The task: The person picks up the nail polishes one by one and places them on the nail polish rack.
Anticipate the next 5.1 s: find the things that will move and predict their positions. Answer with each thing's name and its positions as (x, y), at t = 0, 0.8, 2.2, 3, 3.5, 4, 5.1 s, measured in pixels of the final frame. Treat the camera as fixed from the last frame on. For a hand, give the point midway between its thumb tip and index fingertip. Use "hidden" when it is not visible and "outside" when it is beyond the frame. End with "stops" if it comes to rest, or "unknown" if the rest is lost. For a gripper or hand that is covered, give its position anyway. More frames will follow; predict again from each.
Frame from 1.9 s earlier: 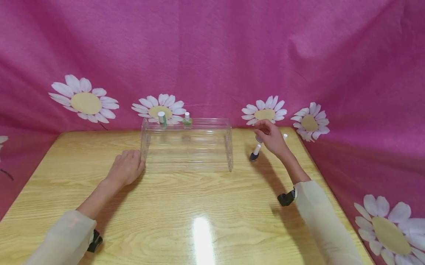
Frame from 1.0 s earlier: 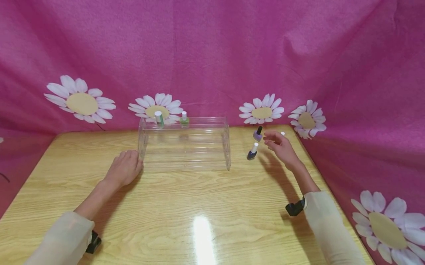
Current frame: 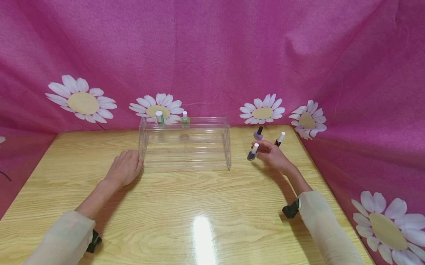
navy blue nail polish with white cap: (252, 152) (253, 157) (235, 130) (221, 114) (221, 114) (219, 116) (219, 117)
right hand: (255, 148) (253, 154) (237, 130) (223, 115) (223, 116) (221, 117) (220, 119)

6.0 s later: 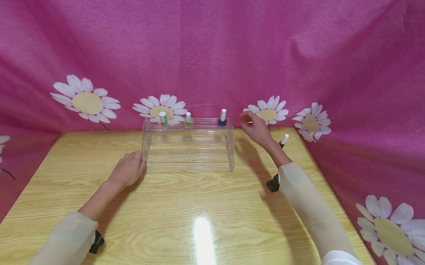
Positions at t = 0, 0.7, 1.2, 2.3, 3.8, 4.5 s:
right hand: (243, 121) (264, 123) (274, 130) (281, 133) (281, 142) (275, 142)

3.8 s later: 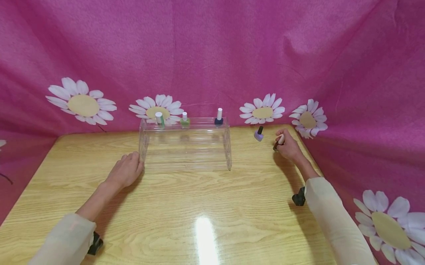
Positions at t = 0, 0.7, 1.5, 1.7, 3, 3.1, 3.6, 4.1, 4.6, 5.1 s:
dark red nail polish with white cap: (278, 144) (273, 142) (240, 127) (226, 126) (166, 133) (163, 135) (160, 142) (159, 146) stops
right hand: (278, 140) (272, 140) (242, 124) (229, 124) (169, 131) (167, 133) (164, 140) (163, 144) stops

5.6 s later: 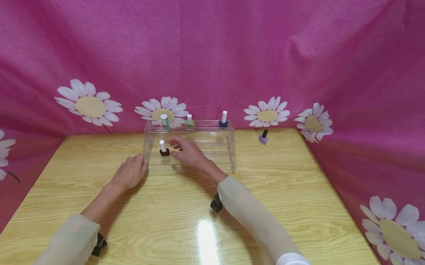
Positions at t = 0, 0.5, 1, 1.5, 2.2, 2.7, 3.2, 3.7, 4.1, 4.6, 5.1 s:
lavender nail polish with black cap: (264, 138) (264, 138) (264, 138) (264, 138) (264, 138) (264, 138) (263, 137) (260, 138) (258, 138) (250, 123) (221, 124)
right hand: (174, 146) (191, 137) (222, 123) (248, 121) (264, 129) (263, 131) (263, 133) (261, 136) (258, 136) (250, 123) (224, 125)

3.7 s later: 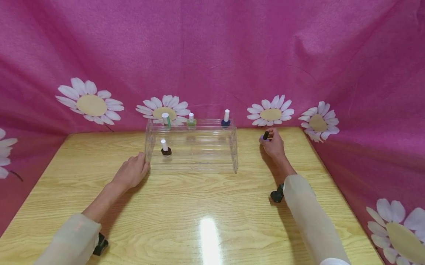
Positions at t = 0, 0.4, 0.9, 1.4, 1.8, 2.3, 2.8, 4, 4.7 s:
lavender nail polish with black cap: (264, 138) (261, 137) (253, 122) (223, 123) (206, 127) (192, 135) (190, 143) (190, 147) (192, 135)
right hand: (264, 135) (262, 135) (254, 122) (226, 124) (210, 127) (197, 134) (195, 140) (194, 145) (197, 133)

